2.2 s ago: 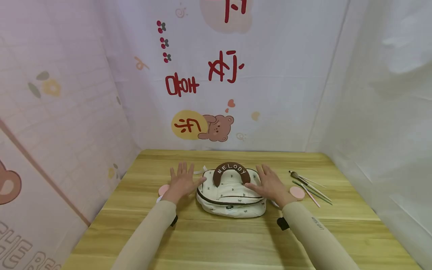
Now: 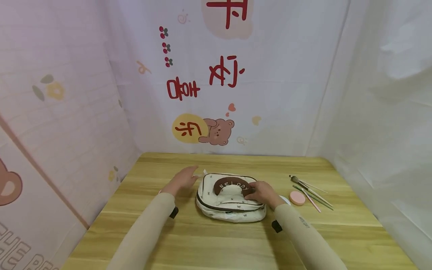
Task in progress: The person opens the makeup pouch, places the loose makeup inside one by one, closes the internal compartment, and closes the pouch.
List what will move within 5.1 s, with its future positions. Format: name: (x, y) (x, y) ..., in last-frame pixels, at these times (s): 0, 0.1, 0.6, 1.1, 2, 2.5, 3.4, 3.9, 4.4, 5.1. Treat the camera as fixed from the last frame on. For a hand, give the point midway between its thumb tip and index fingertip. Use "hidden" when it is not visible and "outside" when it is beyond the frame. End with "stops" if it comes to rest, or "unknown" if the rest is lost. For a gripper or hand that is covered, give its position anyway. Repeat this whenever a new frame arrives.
left hand: (199, 172) (200, 171) (204, 175) (207, 176) (207, 176) (205, 177) (196, 183) (193, 188) (192, 195) (203, 213)

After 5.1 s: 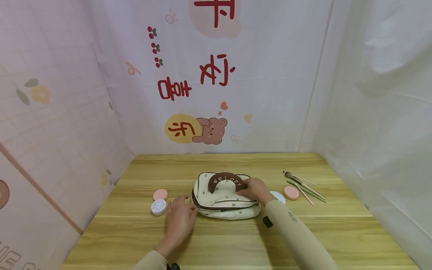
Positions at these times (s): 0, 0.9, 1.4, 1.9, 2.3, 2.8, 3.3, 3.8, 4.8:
left hand: (197, 212) (228, 213) (245, 212) (230, 200) (209, 178) (212, 186) (214, 186) (214, 189) (213, 190)
right hand: (239, 193) (239, 192) (240, 192) (240, 192) (240, 192) (245, 187) (249, 209) (246, 215) (250, 210)

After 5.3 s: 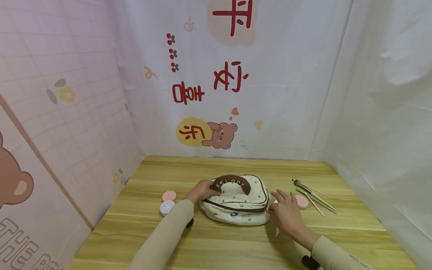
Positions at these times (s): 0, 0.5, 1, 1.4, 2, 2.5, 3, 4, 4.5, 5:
left hand: (221, 193) (220, 194) (220, 194) (220, 194) (218, 196) (218, 194) (219, 197) (212, 185) (210, 196) (210, 200)
right hand: (270, 213) (276, 199) (273, 190) (268, 185) (260, 177) (248, 173) (250, 174) (258, 183) (256, 205) (256, 204)

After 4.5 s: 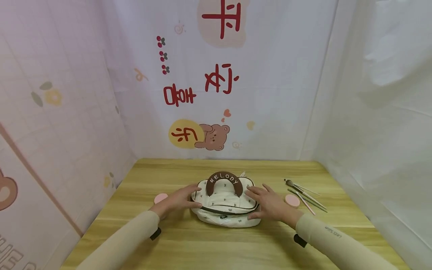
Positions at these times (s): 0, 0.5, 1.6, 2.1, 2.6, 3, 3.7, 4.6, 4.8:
left hand: (201, 198) (201, 202) (200, 183) (200, 169) (199, 166) (198, 167) (198, 167) (204, 189) (205, 193)
right hand: (247, 206) (248, 205) (250, 186) (251, 172) (250, 167) (249, 166) (251, 166) (246, 186) (246, 188)

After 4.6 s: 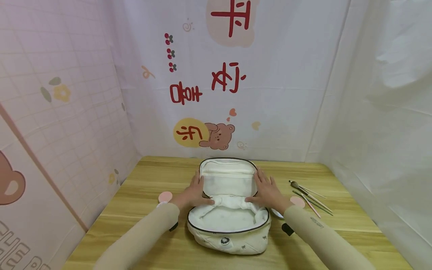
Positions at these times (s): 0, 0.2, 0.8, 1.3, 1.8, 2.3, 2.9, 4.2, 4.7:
left hand: (209, 188) (210, 192) (208, 195) (208, 197) stops
right hand: (251, 186) (251, 189) (251, 194) (251, 195) (251, 192) (258, 187) (297, 186) (313, 209) (315, 208)

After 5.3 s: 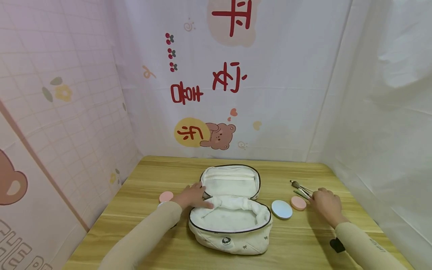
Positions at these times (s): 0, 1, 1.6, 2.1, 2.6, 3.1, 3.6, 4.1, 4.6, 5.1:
thin pink makeup brush: (311, 197) (311, 193) (308, 191) (296, 188) (278, 182) (259, 180) (253, 178) (245, 178) hidden hidden
left hand: (210, 197) (206, 176) (208, 165) (216, 160) (217, 162) (214, 166) stops
right hand: (314, 203) (314, 201) (309, 198) (296, 191) (278, 186) (258, 181) (253, 180) (248, 180) (245, 182) (241, 184)

